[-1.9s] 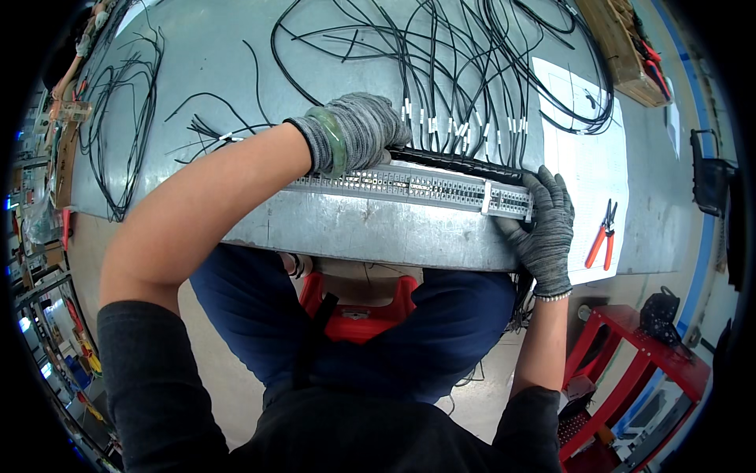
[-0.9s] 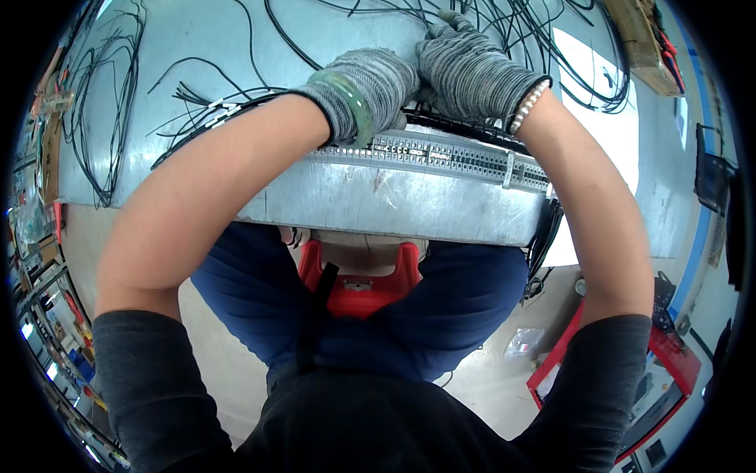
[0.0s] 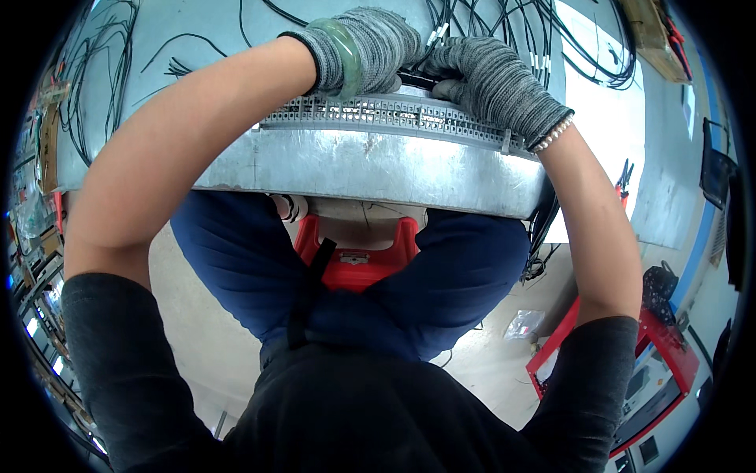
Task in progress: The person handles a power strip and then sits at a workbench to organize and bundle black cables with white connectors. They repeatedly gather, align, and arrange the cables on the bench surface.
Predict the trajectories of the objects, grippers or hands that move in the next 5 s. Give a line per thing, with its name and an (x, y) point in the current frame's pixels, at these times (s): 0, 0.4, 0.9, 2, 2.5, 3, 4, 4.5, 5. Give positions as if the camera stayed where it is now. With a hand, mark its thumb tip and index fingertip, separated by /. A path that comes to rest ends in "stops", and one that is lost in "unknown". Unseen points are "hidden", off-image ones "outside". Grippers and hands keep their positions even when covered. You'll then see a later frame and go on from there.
bundle of black cables with white labels: (416, 80) (422, 81) (421, 70) (386, 69) (384, 63) (378, 59) (393, 65) (401, 70) (395, 71)
thick black cable strand: (276, 9) (276, 9) (276, 9) (276, 9) (276, 9) (276, 9) (276, 9) (294, 12) outside
left hand: (397, 77)/(398, 61) (393, 77)/(393, 66) (391, 75)/(391, 60) (365, 80)/(365, 60) (348, 72)/(355, 51) (334, 65)/(347, 48) (362, 75)/(369, 55) (252, 29)/(276, 7) unknown
right hand: (436, 88)/(435, 75) (434, 87)/(429, 64) (407, 78)/(414, 66) (365, 78)/(390, 58) (367, 72)/(387, 57) (365, 71)/(389, 55) (386, 71)/(399, 61) (397, 73)/(402, 67) (397, 72)/(399, 67)

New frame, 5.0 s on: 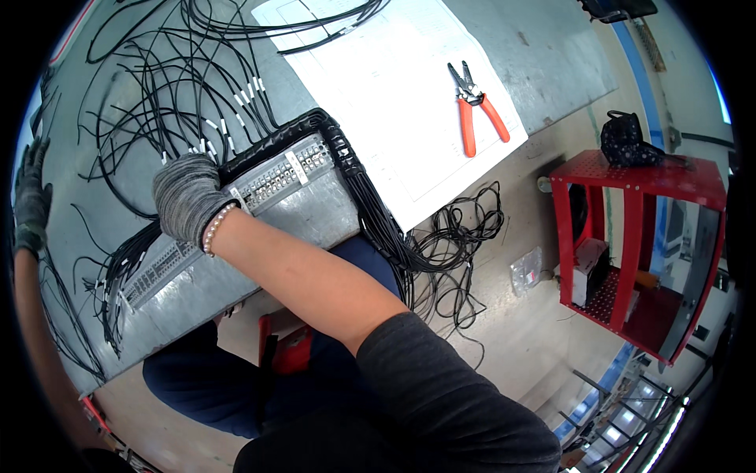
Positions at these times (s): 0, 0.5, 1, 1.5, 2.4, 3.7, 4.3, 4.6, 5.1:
bundle of black cables with white labels: (177, 207) (177, 211) (159, 229) (150, 234) (119, 267) (109, 263) (101, 252) (99, 255) (112, 245)
right hand: (175, 208)/(180, 199) (178, 208)/(182, 199) (186, 211)/(188, 201) (174, 208)/(174, 188) (109, 267)/(116, 253) (119, 235)/(130, 226) (108, 233)/(117, 216) (94, 237)/(91, 217) (136, 242)/(135, 225)

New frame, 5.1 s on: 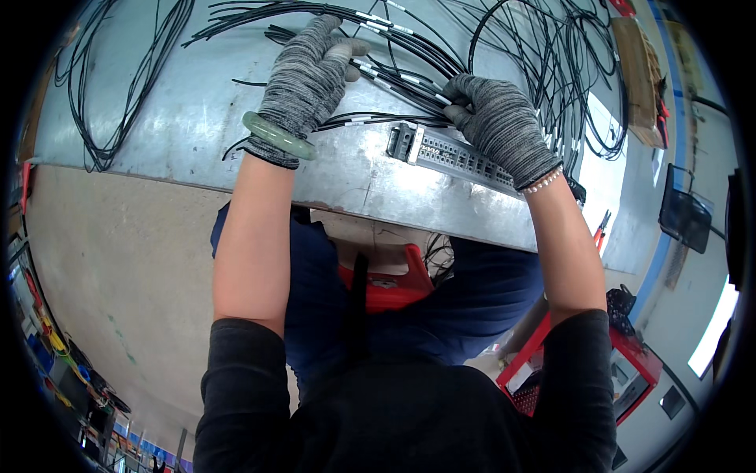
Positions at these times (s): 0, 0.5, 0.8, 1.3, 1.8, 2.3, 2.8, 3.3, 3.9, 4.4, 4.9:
bundle of black cables with white labels: (419, 73) (424, 81) (422, 77) (417, 83) (418, 86) (426, 89) (413, 84) (413, 84) (396, 75) (384, 73) (390, 68)
left hand: (356, 44)/(334, 27) (348, 42)/(333, 25) (348, 52)/(338, 30) (351, 121)/(349, 95) (357, 106)/(352, 94) (358, 85)/(357, 76) (353, 91)/(357, 83) (352, 85)/(350, 78) (346, 74)/(346, 73) (334, 60)/(338, 51) (335, 49)/(338, 42)
right hand: (450, 109)/(452, 94) (454, 97)/(456, 93) (457, 94)/(459, 90) (455, 93)/(458, 91) (454, 96)/(457, 91) (473, 132)/(474, 123) (430, 96)/(449, 57) (442, 74)/(444, 67) (402, 89)/(403, 80) (384, 86)/(392, 78) (400, 50)/(414, 30)

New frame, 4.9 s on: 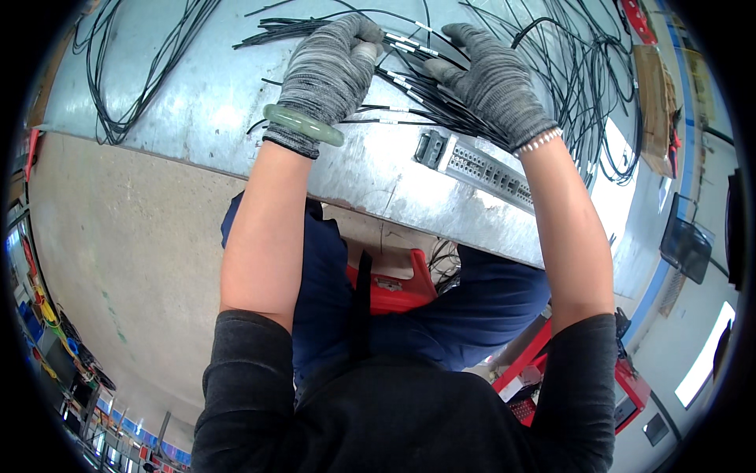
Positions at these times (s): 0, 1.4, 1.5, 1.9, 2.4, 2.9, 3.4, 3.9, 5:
bundle of black cables with white labels: (425, 73) (447, 67) stops
left hand: (374, 48)/(375, 41) (398, 33)/(404, 44) (399, 34)/(403, 46) (399, 29)/(401, 47) (402, 31)/(404, 47) (404, 33)/(404, 40) (397, 20)/(400, 41) (404, 23)/(404, 45) (408, 45)/(390, 70)
right hand: (437, 57)/(451, 39) (455, 43)/(460, 51) (454, 42)/(457, 49) (443, 48)/(447, 51) (440, 43)/(446, 50) (436, 42)/(443, 49) (438, 40)/(438, 53) (426, 56)/(440, 56) (430, 52)/(444, 39)

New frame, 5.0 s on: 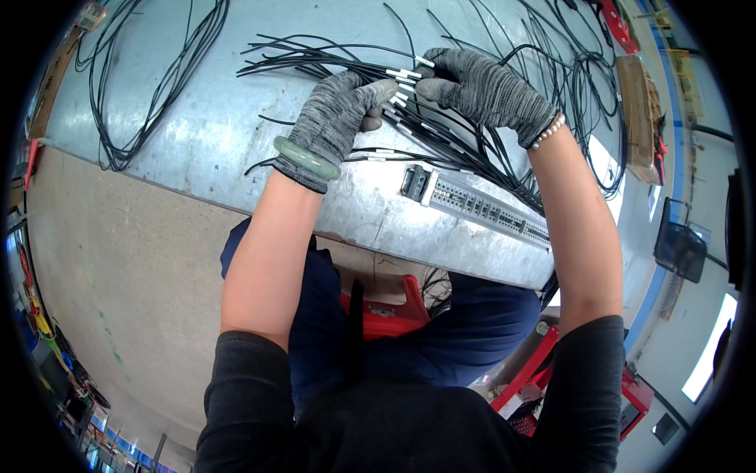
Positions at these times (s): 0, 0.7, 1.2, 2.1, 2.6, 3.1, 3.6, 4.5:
left hand: (394, 86)/(378, 110) (396, 82)/(378, 106) (391, 76)/(384, 99) (396, 75)/(383, 98) (396, 87)/(387, 91) (392, 81)/(389, 87) (386, 82)/(384, 86) (391, 89)/(389, 96)
right hand: (414, 92)/(428, 77) (413, 94)/(425, 90) (410, 95)/(422, 90) (404, 101)/(418, 85) (426, 112)/(432, 91) (433, 140)/(445, 121) (442, 131)/(451, 121) (460, 140)/(469, 120)

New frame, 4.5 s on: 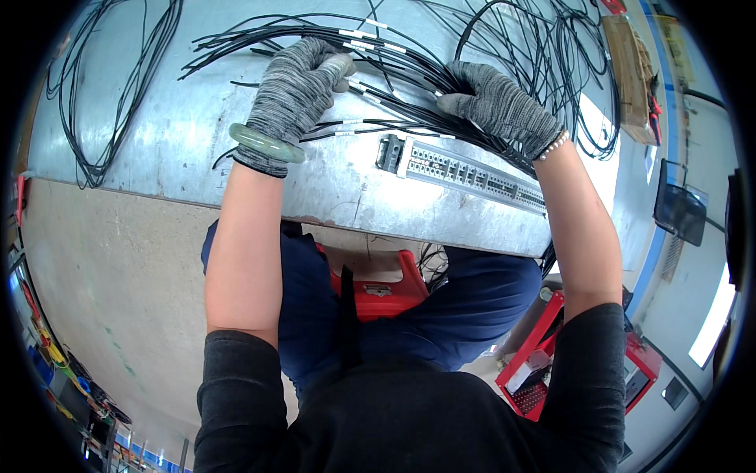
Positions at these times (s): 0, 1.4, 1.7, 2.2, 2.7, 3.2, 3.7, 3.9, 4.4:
bundle of black cables with white labels: (413, 80) (401, 77) (398, 80) (410, 87) (412, 96) (416, 101) (470, 128) stops
long gray terminal block strip: (475, 177) (475, 177) (475, 177) (475, 177) (475, 177) (490, 185) (499, 182) (480, 170) (450, 155)
left hand: (351, 56)/(352, 64) (339, 62)/(329, 64) (339, 62)/(331, 60) (348, 68)/(334, 66) (343, 69)/(330, 72) (343, 59)/(319, 74) (442, 143)/(451, 113) (446, 128)/(451, 102) (396, 116)/(407, 82)
right hand: (436, 103)/(445, 81) (415, 86)/(426, 81) (417, 90)/(431, 75) (490, 88)/(487, 81) (503, 92)/(499, 91) (498, 172)/(497, 164) (477, 168)/(478, 160) (462, 159)/(465, 143) (479, 165)/(481, 131)

